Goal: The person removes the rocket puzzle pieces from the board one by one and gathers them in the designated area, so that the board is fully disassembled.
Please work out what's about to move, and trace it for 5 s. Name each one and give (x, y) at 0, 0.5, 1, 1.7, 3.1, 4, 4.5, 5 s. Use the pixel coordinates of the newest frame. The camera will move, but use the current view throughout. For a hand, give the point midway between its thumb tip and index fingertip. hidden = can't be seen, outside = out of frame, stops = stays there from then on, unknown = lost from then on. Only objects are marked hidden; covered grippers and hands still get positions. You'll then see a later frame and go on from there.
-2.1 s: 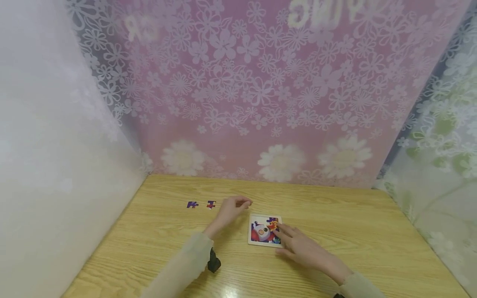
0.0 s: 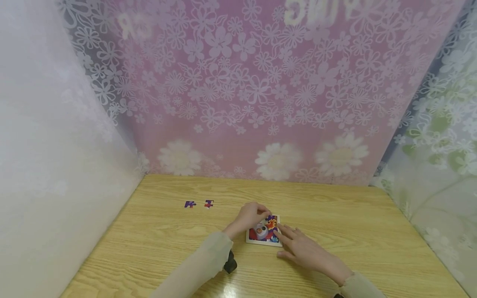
purple and yellow puzzle piece: (272, 219) (272, 219) (270, 213) (255, 208) (227, 203) stops
left hand: (276, 214) (275, 215) (272, 209) (257, 204) (232, 201) (243, 198) (255, 210) (260, 215)

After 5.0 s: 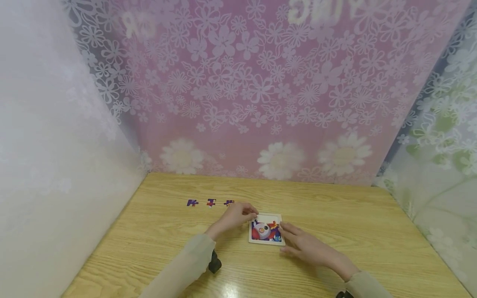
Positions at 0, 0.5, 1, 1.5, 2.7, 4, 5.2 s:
white, purple and red puzzle piece: (256, 225) (256, 225) (256, 225) (256, 225) (257, 224) (253, 222) (217, 214)
left hand: (262, 214) (262, 215) (262, 215) (263, 216) (262, 217) (257, 216) (221, 208)
right hand: (284, 237) (272, 243) (267, 245) stops

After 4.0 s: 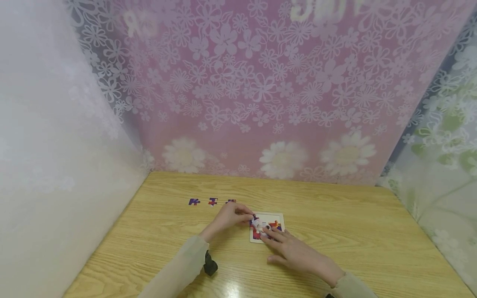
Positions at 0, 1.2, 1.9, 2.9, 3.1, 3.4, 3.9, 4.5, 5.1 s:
white, purple and red puzzle piece: (255, 221) (219, 213) (191, 213) stops
left hand: (258, 215) (222, 207) (196, 207) (196, 211) (196, 210) (194, 201) (205, 190) (228, 193) (249, 200)

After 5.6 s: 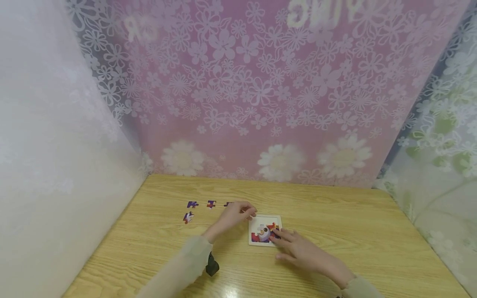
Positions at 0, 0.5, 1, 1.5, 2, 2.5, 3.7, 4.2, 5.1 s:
white rocket window puzzle piece: (265, 229) (265, 229) (265, 229) (264, 229) (264, 228) (265, 228) (251, 215) (232, 214) (208, 216)
left hand: (261, 210) (267, 219) (269, 219) (269, 224) (268, 226) (269, 225) (254, 211) (235, 209) (211, 211)

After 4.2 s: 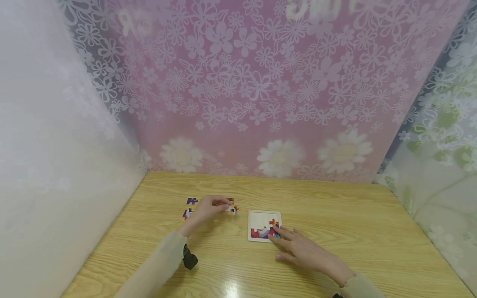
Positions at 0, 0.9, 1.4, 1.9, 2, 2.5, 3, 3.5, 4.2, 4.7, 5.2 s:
white rocket window puzzle piece: (232, 210) (207, 213) stops
left hand: (235, 205) (210, 207) (213, 210) (213, 210) (213, 207) (219, 196) (235, 197) (259, 201) (278, 214) stops

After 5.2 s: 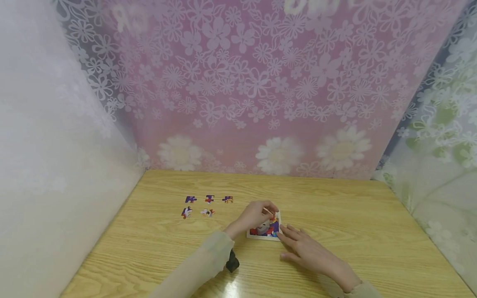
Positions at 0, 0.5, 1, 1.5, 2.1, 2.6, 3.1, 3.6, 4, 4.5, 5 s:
orange and dark purple puzzle piece: (274, 223) (274, 223) (275, 223) (274, 221) (265, 217) (250, 213) (231, 209) (228, 211) (228, 213) (228, 214) hidden
left hand: (280, 213) (281, 214) (281, 217) (280, 217) (271, 210) (255, 207) (236, 203) (234, 206) (234, 208) (237, 203) (247, 206)

